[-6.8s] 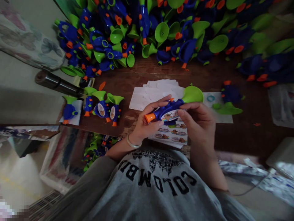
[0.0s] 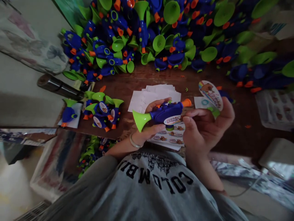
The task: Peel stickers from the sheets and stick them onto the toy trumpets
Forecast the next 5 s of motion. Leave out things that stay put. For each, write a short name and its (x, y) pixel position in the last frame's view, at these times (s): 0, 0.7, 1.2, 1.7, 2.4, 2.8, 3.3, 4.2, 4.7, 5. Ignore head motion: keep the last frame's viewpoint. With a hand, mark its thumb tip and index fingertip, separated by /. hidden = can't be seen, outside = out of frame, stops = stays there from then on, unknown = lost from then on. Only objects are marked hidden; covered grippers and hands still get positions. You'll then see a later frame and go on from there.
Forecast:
blue toy trumpet with green bell: (165, 113) (168, 113) (169, 113) (169, 112) (180, 104) (168, 111) (168, 110) (166, 108) (164, 107) (159, 108)
oval cartoon sticker: (173, 120) (172, 119) (171, 117) (172, 116) (178, 107) hidden hidden hidden hidden hidden
oval cartoon sticker: (211, 95) (209, 96) (210, 94) (212, 87) (223, 82) (181, 108) (172, 114) (166, 112) (163, 112) (161, 111)
left hand: (166, 126)/(164, 102) (172, 127)/(168, 103) (168, 122)/(167, 104) (168, 124)/(165, 106) (170, 115)/(172, 103) (173, 129)/(168, 100) (165, 125)/(164, 106) (165, 119)/(163, 108) (163, 120)/(162, 111) (158, 123)/(157, 114)
right hand: (182, 117)/(224, 99) (180, 117)/(222, 100) (179, 114)/(217, 99) (176, 114)/(216, 100) (186, 105)/(223, 89) (161, 132)/(186, 115) (176, 110)/(179, 108) (173, 109)/(172, 108) (172, 107)/(181, 97) (163, 114)/(191, 88)

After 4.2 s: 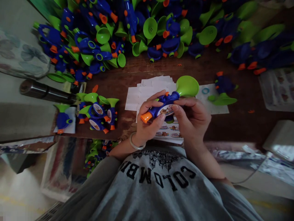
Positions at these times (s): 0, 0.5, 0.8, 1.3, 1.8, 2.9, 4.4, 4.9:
blue toy trumpet with green bell: (164, 106) (162, 105) (157, 106) (98, 103) (103, 109) stops
nearly empty sticker sheet: (146, 98) (146, 98) (146, 98) (146, 98) (148, 112) (153, 98) (150, 96) (150, 96)
printed sticker sheet: hidden hidden hidden (167, 131) (167, 131) (174, 126) (163, 125) (165, 113)
oval cartoon sticker: (166, 110) (162, 111) (160, 110) (122, 108) (103, 108) stops
left hand: (165, 117)/(162, 105) (163, 119)/(161, 109) (158, 122)/(155, 113) (112, 114)/(116, 105) (139, 128)/(142, 114) (153, 105)/(156, 103) (164, 115)/(161, 125) (151, 106)/(156, 106)
right hand: (172, 105)/(172, 104) (171, 102)/(181, 90) (162, 111)/(191, 78) (163, 110)/(168, 97) (165, 111)/(171, 98) (193, 134)/(183, 134) (167, 117)/(164, 118) (168, 131)/(172, 116)

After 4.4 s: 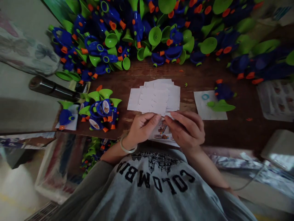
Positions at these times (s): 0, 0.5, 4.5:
printed sticker sheet: (163, 125) (165, 114) (167, 117)
left hand: (164, 116)/(161, 126) (152, 107)/(156, 108) unknown
right hand: (167, 119)/(164, 118) (167, 131)/(171, 117) (176, 114)/(180, 109)

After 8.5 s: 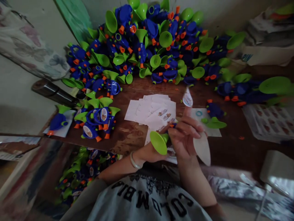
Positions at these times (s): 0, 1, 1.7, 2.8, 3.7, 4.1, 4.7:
blue toy trumpet with green bell: (164, 136) (159, 124) (160, 123) (156, 123) (159, 123) (163, 124) (159, 124)
oval cartoon sticker: (168, 126) (165, 127) (166, 125) (162, 125) (162, 127) hidden hidden
oval cartoon sticker: (187, 98) (190, 105) (193, 104) (196, 102) (186, 98) (171, 119) (162, 129)
left hand: (177, 152)/(173, 128) (161, 135)/(153, 125) (161, 131)/(153, 122) (157, 130)/(151, 124) (155, 125)/(155, 119) (171, 148)/(165, 119) (159, 140)/(156, 118)
right hand: (204, 130)/(207, 103) (166, 127)/(195, 113) (167, 126)/(195, 112) (169, 124)/(198, 111) (176, 120)/(201, 103) (159, 148)/(178, 122) (167, 125)/(172, 124)

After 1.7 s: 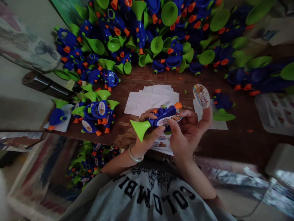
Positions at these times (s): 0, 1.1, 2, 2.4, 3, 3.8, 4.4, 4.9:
blue toy trumpet with green bell: (162, 117) (158, 117) (161, 117) (165, 120) (160, 120) (161, 118) (127, 107) (120, 115)
oval cartoon sticker: (202, 96) (206, 93) (193, 88) (174, 114) (163, 125) (163, 124) (134, 118) (121, 115)
left hand: (163, 126)/(154, 117) (158, 126)/(152, 119) (156, 120)/(157, 113) (174, 144)/(168, 113) (160, 137)/(157, 113) (160, 131)/(159, 116) (131, 123)/(133, 114) (138, 130)/(140, 120)
right hand: (169, 121)/(203, 105) (172, 118)/(207, 104) (180, 114)/(210, 94) (160, 145)/(182, 118) (169, 120)/(175, 119) (168, 119)/(171, 118) (170, 110)/(185, 96) (172, 113)/(179, 103)

